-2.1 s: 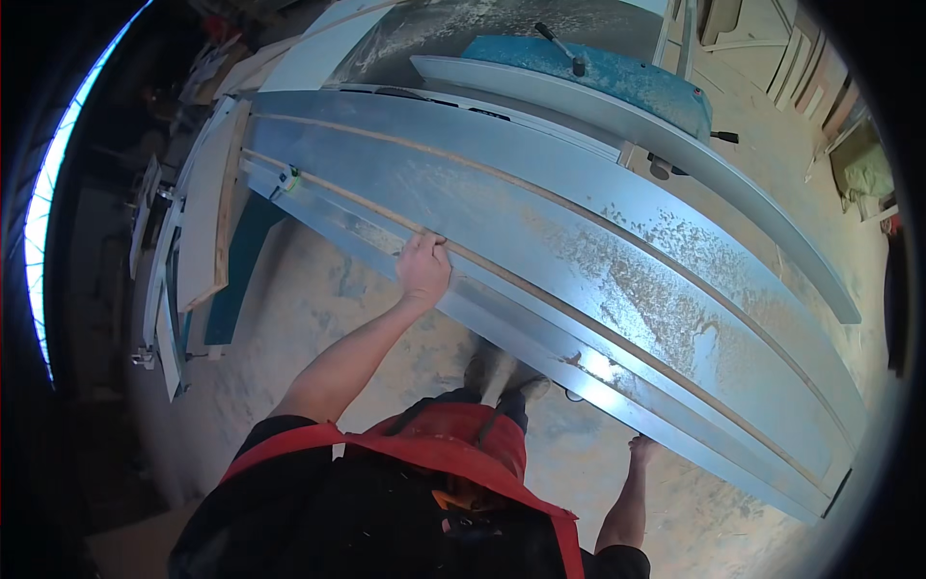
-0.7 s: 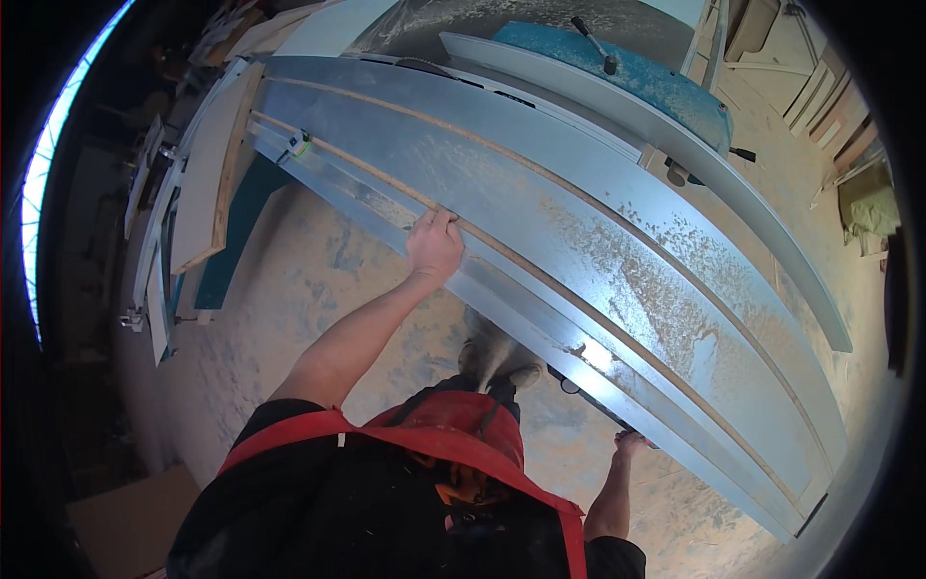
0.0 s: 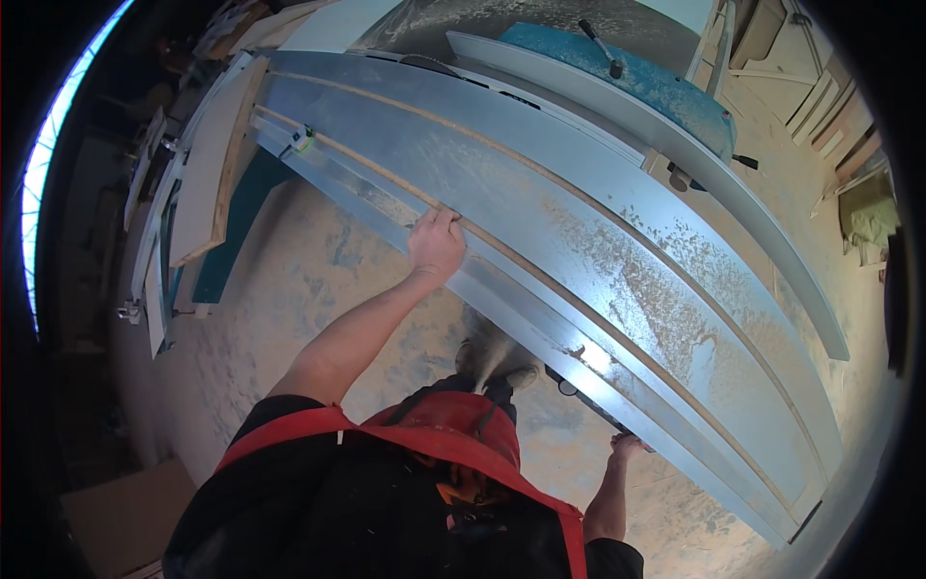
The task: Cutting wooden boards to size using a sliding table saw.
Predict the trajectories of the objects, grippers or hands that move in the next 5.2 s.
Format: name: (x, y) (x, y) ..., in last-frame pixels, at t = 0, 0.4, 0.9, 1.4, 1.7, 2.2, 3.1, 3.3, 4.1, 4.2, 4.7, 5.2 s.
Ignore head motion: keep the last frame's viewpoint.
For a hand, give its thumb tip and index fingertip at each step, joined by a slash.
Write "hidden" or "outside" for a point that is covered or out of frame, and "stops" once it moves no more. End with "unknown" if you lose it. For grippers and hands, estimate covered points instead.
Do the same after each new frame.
stack of tan MDF boards: (213, 159) (213, 159) (213, 159) (213, 159) (213, 159) (213, 159) (190, 176) (185, 179) (175, 209) stops
sliding saw table with aluminium crosscut fence: (514, 229) (506, 211) (394, 174) (147, 188) stops
left hand: (452, 223)/(455, 219) (443, 208)/(449, 205) (414, 225)/(416, 222) (294, 372)/(303, 369) (243, 396)/(251, 399) (162, 277)/(172, 276) (134, 238)/(140, 242) (132, 236)/(137, 240) (134, 190)/(136, 192) stops
right hand: (643, 429)/(627, 429) (637, 414)/(632, 413) (511, 431)/(502, 444) (415, 414)/(411, 422) (326, 408)/(334, 414) (256, 270)/(259, 275) (133, 224)/(139, 224) (127, 192)/(132, 191) (140, 168)/(142, 163) (140, 168)/(141, 163) (132, 171)/(133, 165) (144, 162)/(147, 157)

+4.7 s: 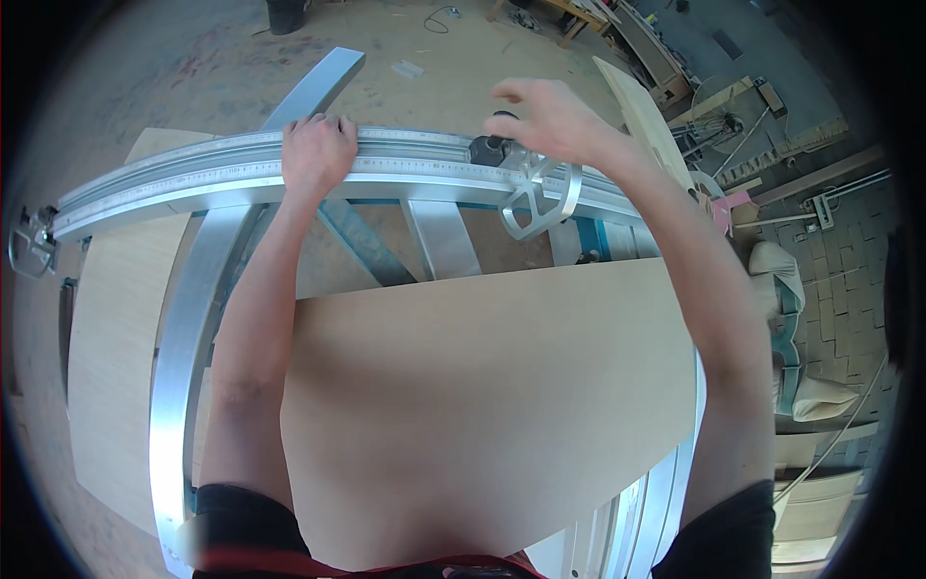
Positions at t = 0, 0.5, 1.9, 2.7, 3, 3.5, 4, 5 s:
metal flip stop with black knob: (527, 174) (535, 158) (324, 209) stops
left hand: (344, 118)/(336, 131) (365, 105)/(355, 120) (294, 248)/(289, 214) (274, 248)/(272, 214) (269, 245)/(271, 211) (263, 247)/(262, 211) stops
right hand: (497, 133)/(508, 101) (537, 203)/(545, 183) (333, 320)/(353, 274) (311, 327)/(335, 274) (307, 328)/(333, 272) (301, 328)/(326, 272) (300, 328)/(323, 272) unknown

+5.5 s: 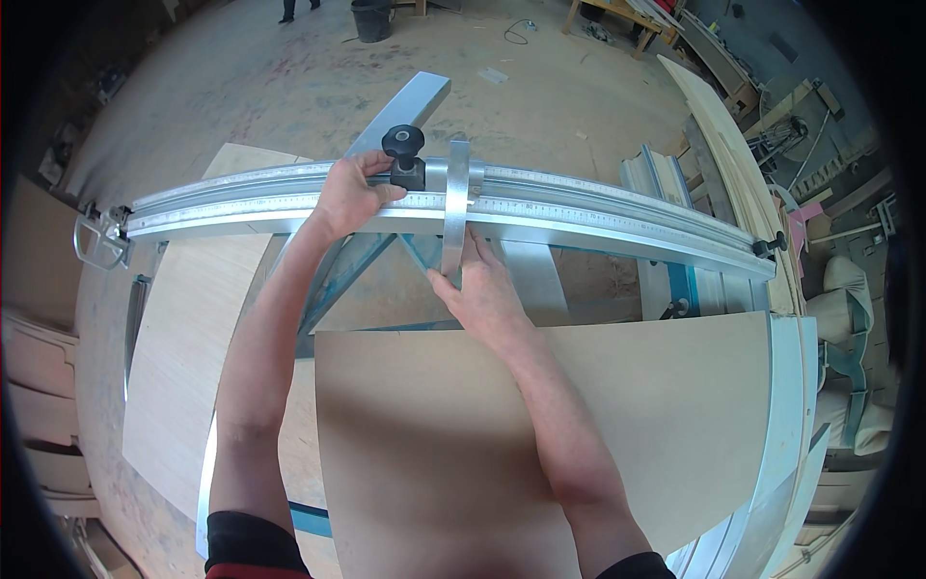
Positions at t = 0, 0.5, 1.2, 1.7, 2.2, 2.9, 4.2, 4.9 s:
stack of tan MDF boards: (528, 449) (528, 449) (528, 449) (528, 449) (528, 449) (528, 449) (564, 454) (573, 491)
metal flip stop with black knob: (444, 178) (444, 178) (439, 181) (453, 206) (453, 195) (442, 203) (381, 374) (381, 374)
sliding saw table with aluminium crosscut fence: (524, 203) (524, 203) (524, 203) (524, 203) (524, 203) (524, 203) (569, 247) (587, 277)
right hand: (434, 274)/(462, 224) (433, 274)/(461, 225) (496, 262)/(509, 221) (418, 168)/(415, 155) (406, 152)/(408, 132) (367, 158)/(393, 146) (778, 514)/(769, 517) (806, 426)/(803, 424)

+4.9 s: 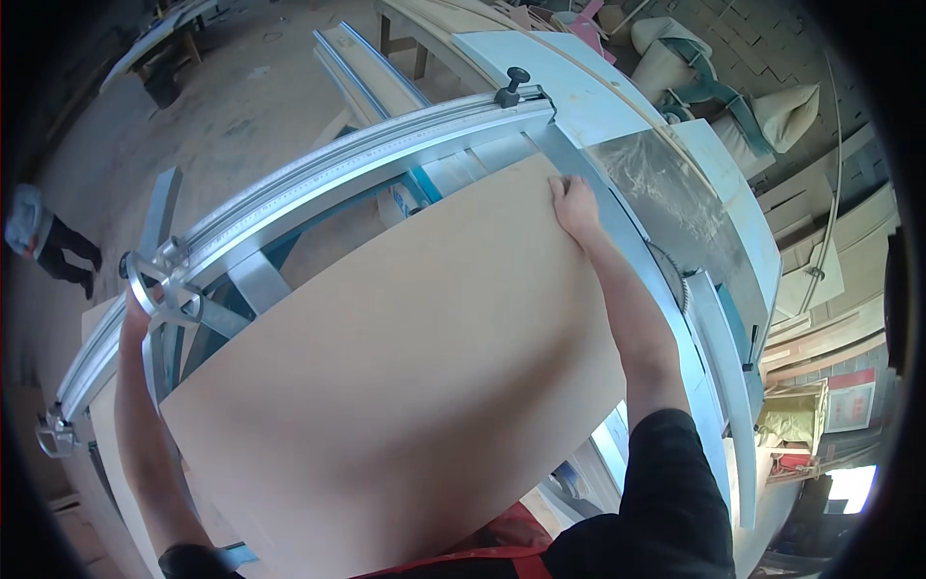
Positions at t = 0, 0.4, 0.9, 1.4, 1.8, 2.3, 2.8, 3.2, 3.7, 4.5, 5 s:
stack of tan MDF boards: (412, 369) (445, 434) (433, 470) (478, 457) (492, 407) (535, 437) (499, 431) (461, 409) (467, 453) (623, 380) (679, 374)
sliding saw table with aluminium crosscut fence: (268, 210) (251, 310) (294, 244) (294, 244) (294, 244) (294, 244) (220, 436) (230, 410) (275, 524) (704, 337) (737, 327)
left hand: (159, 289)/(156, 280) (167, 503)/(134, 497) outside outside outside/(297, 559) outside (311, 389)/(293, 353) (309, 372)/(289, 346) (363, 516)/(337, 490) (709, 341)/(702, 322) (741, 323)/(735, 311)
right hand: (558, 176)/(567, 177) (626, 238)/(625, 231) (690, 389)/(685, 373) (725, 411)/(719, 403) (734, 351)/(727, 351) (767, 447)/(773, 429) outside outside/(591, 558) outside (744, 495)/(751, 470) (776, 413)/(779, 396)

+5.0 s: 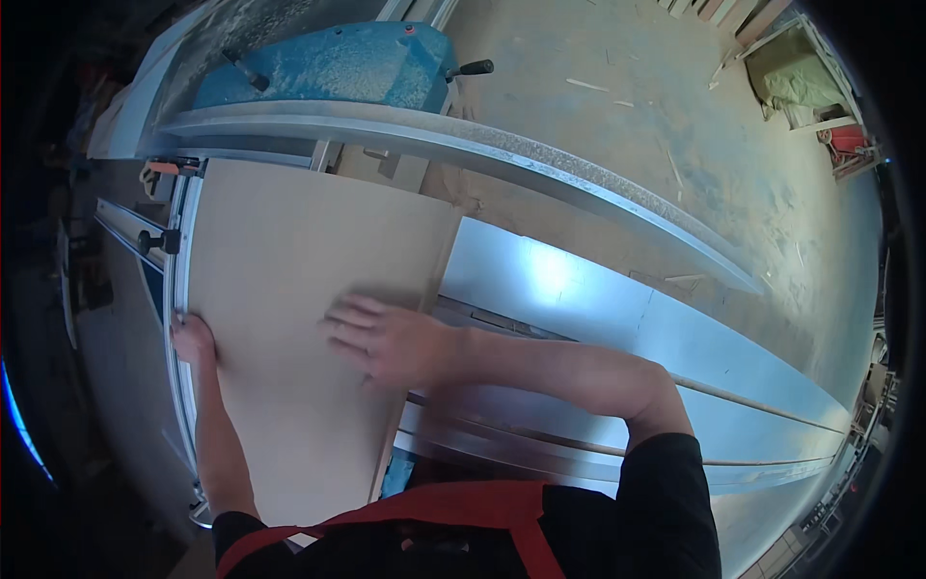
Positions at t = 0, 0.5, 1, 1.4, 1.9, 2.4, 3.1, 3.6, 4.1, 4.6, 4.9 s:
stack of tan MDF boards: (304, 326) (260, 228) (266, 223) (186, 497) outside outside outside outside outside outside outside
sliding saw table with aluminium crosscut fence: (179, 333) (170, 330) (178, 324) (153, 394) (580, 486) (580, 486) (580, 486) (580, 486) (580, 486) (197, 576) (193, 568)
left hand: (179, 317)/(170, 311) (172, 285)/(165, 280) (179, 286)/(172, 283) (130, 419)/(125, 413) unknown
right hand: (367, 394)/(336, 349) (377, 182)/(389, 159) (348, 187)/(346, 156) (250, 535)/(212, 503) outside outside outside outside outside outside outside

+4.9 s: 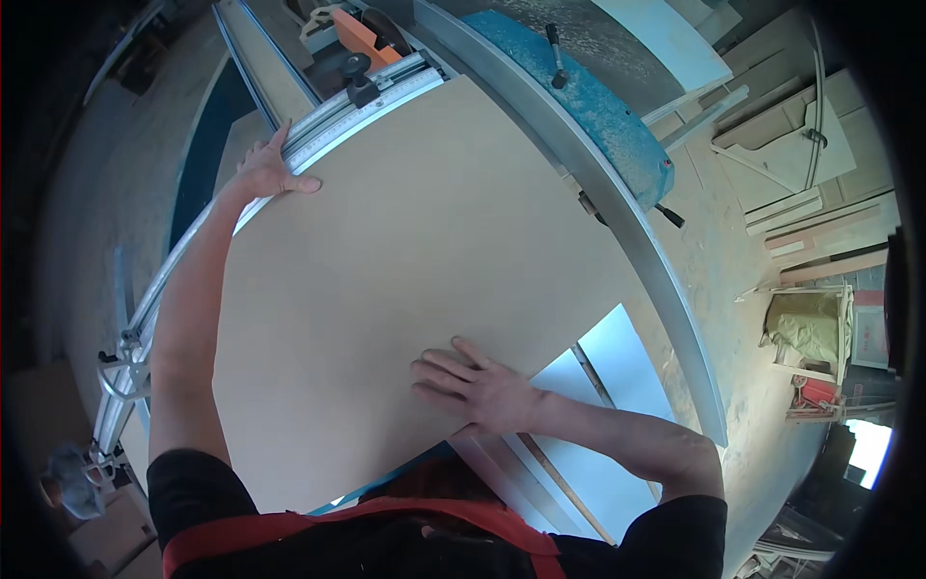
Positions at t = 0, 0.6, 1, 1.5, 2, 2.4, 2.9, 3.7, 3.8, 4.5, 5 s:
stack of tan MDF boards: (398, 282) (402, 225) (376, 191) (344, 154) (329, 139) (318, 129) (307, 120) (292, 108) (291, 107) (279, 95) (272, 88)
sliding saw table with aluminium crosscut fence: (246, 195) (262, 167) (252, 143) (234, 125) (223, 110) (220, 106) (216, 105) (212, 93) (212, 91) (208, 80) hidden
left hand: (320, 192)/(285, 125) (323, 159)/(295, 104) (302, 136)/(279, 88) (282, 115)/(264, 72) (269, 101)/(253, 63) (265, 94)/(250, 60) (259, 91)/(247, 59) (250, 78)/(241, 50) (249, 77)/(241, 48) (241, 69)/(235, 42) unknown
right hand: (463, 432)/(419, 380) (471, 379)/(431, 319) (435, 342)/(395, 280) (396, 298)/(356, 236) unknown

